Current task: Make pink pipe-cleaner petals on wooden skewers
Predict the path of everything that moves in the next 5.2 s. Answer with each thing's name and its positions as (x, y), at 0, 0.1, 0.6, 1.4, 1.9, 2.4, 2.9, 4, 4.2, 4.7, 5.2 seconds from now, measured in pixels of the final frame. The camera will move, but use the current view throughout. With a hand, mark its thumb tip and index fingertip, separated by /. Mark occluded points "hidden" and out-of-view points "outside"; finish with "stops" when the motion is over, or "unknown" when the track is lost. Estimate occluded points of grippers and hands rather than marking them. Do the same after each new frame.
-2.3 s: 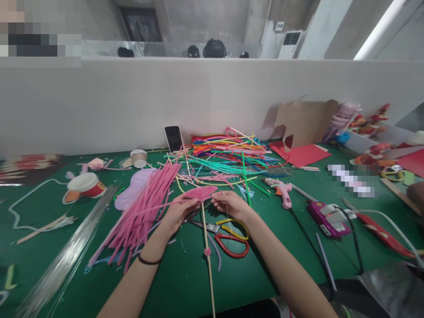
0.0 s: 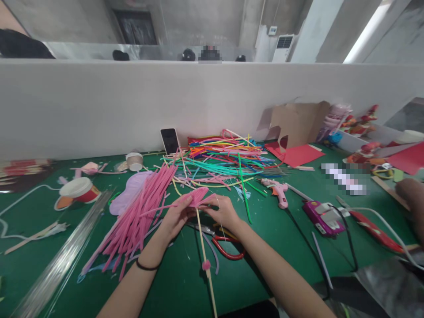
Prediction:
pink pipe-cleaner petal on wooden skewer: (195, 198) (197, 197) (196, 194) (218, 183) (211, 187) (210, 187) (216, 182) (218, 181) (220, 180) (213, 181) (210, 183)
left hand: (194, 199)/(196, 197) (194, 199)/(196, 198) (194, 198)/(194, 197) (186, 204)/(185, 204) (193, 204)/(192, 205) (193, 196)/(193, 200) (208, 192)/(206, 193) (208, 210)/(207, 214) (202, 201)/(205, 208) (167, 186)/(171, 185) (175, 194)/(198, 199)
right hand: (200, 209)/(196, 206) (201, 208)/(197, 207) (198, 211)/(196, 204) (220, 184)/(220, 188) (212, 190)/(215, 191) (213, 190)/(214, 191) (219, 185)/(219, 189) (222, 184)/(220, 188) (224, 182)/(221, 187) (216, 187)/(213, 190) (212, 189)/(210, 192)

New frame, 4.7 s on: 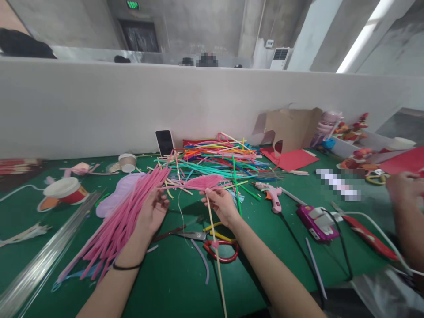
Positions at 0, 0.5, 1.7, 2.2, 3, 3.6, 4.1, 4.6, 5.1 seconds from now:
pink pipe-cleaner petal on wooden skewer: (205, 183) (201, 185) (189, 197) (189, 198) (188, 198) (180, 188) (180, 183) (177, 183) (178, 186)
left hand: (157, 188)/(161, 186) (164, 196)/(189, 201) (194, 206)/(194, 212) (197, 212)/(200, 220) (196, 211)/(198, 220) (185, 200)/(186, 203) (185, 198)/(189, 198) (179, 196)/(181, 199) (181, 197)/(182, 198)
right hand: (207, 189)/(204, 192) (203, 191)/(201, 194) (210, 193)/(205, 206) (203, 208)/(198, 212) (217, 192)/(195, 208) (209, 196)/(207, 191) (189, 216)/(188, 221) (182, 223)/(180, 221) (210, 194)/(210, 191)

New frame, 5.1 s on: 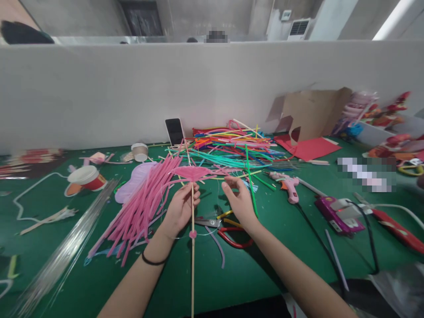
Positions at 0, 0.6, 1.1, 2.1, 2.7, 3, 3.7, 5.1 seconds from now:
pink pipe-cleaner petal on wooden skewer: (191, 174) (207, 186) (207, 188) (206, 187) (198, 191) (196, 193) stops
left hand: (195, 186)/(196, 186) (210, 196)/(212, 199) (210, 196)/(212, 205) (210, 195)/(211, 192) (208, 193)/(211, 200) stops
right hand: (224, 183)/(223, 179) (217, 191)/(219, 191) (214, 195)/(214, 198) (213, 194)/(212, 197) (216, 191)/(216, 192) (218, 189)/(214, 191) (217, 191)/(213, 185) (217, 189)/(221, 197)

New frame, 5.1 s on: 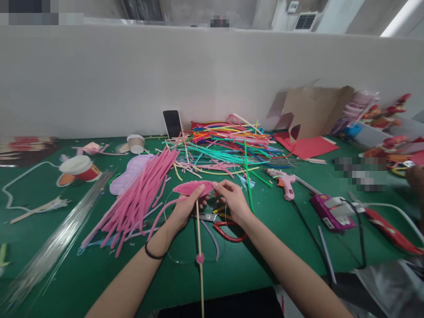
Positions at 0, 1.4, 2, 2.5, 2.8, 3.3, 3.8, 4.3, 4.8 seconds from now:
pink pipe-cleaner petal on wooden skewer: (195, 189) (209, 183) (210, 197) (233, 179) (207, 185) (197, 187) (188, 187) (189, 190) (186, 187)
left hand: (204, 187)/(208, 196) (194, 182)/(194, 187) (193, 186)/(193, 192) (190, 181)/(193, 182) (214, 209)/(214, 186) (201, 185)/(203, 181) (192, 179)/(194, 179) (197, 184)/(196, 183) (197, 182)/(192, 183)
right hand: (214, 184)/(217, 192) (214, 188)/(213, 189) (214, 198)/(212, 193) (232, 174)/(231, 176) (217, 185)/(218, 177) (218, 183)/(217, 182) (208, 191)/(207, 186) (210, 186)/(209, 190) (208, 189)/(206, 190)

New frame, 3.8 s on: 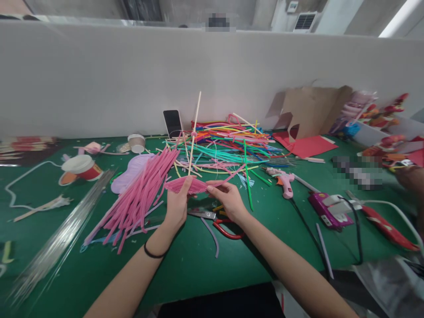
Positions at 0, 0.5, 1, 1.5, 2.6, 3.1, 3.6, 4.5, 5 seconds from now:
pink pipe-cleaner petal on wooden skewer: (188, 185) (189, 188) (186, 185) (187, 185) (202, 189) (192, 160) (167, 133) (178, 153) (185, 141)
left hand: (192, 178)/(194, 177) (197, 182)/(196, 181) (196, 180)/(192, 181) (197, 181)/(194, 181) (201, 180)/(206, 173) (203, 170)/(203, 168) (184, 143)/(179, 146) (194, 161)/(190, 162) (158, 129)/(164, 120)
right hand: (208, 189)/(206, 184) (210, 184)/(208, 188) (208, 187)/(206, 188) (211, 183)/(209, 187) (222, 177)/(218, 177) (221, 158)/(215, 143) (209, 128)/(206, 122) (197, 145)/(195, 146) (210, 139)/(204, 144)

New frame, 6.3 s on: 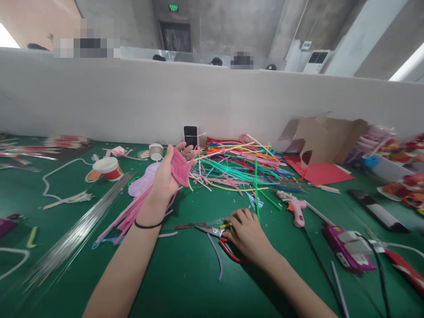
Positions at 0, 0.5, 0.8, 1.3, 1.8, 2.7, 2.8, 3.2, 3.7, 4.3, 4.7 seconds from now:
pink pipe-cleaner petal on wooden skewer: (181, 168) (185, 189) (185, 188) (171, 191) (198, 205) (195, 198) (195, 199) (194, 197) stops
scissors with red and yellow handles: (226, 236) (228, 234) (252, 218) (237, 231) (242, 233) (233, 224) (231, 224) (230, 224) (224, 225) stops
left hand: (171, 146)/(183, 145) (172, 173)/(188, 170) (178, 177)/(187, 172) (162, 176)/(173, 176) (195, 187)/(205, 190) (192, 189)/(201, 186) (192, 189)/(201, 186) (190, 188)/(200, 185) stops
right hand: (226, 233)/(226, 224) (240, 242)/(238, 237) (251, 231)/(253, 223) (227, 240)/(230, 238) (234, 247)/(246, 233) (228, 232)/(237, 221) (226, 232)/(235, 221) (225, 233)/(234, 222) (222, 233)/(229, 220) (221, 234)/(228, 223) (221, 231)/(230, 226)

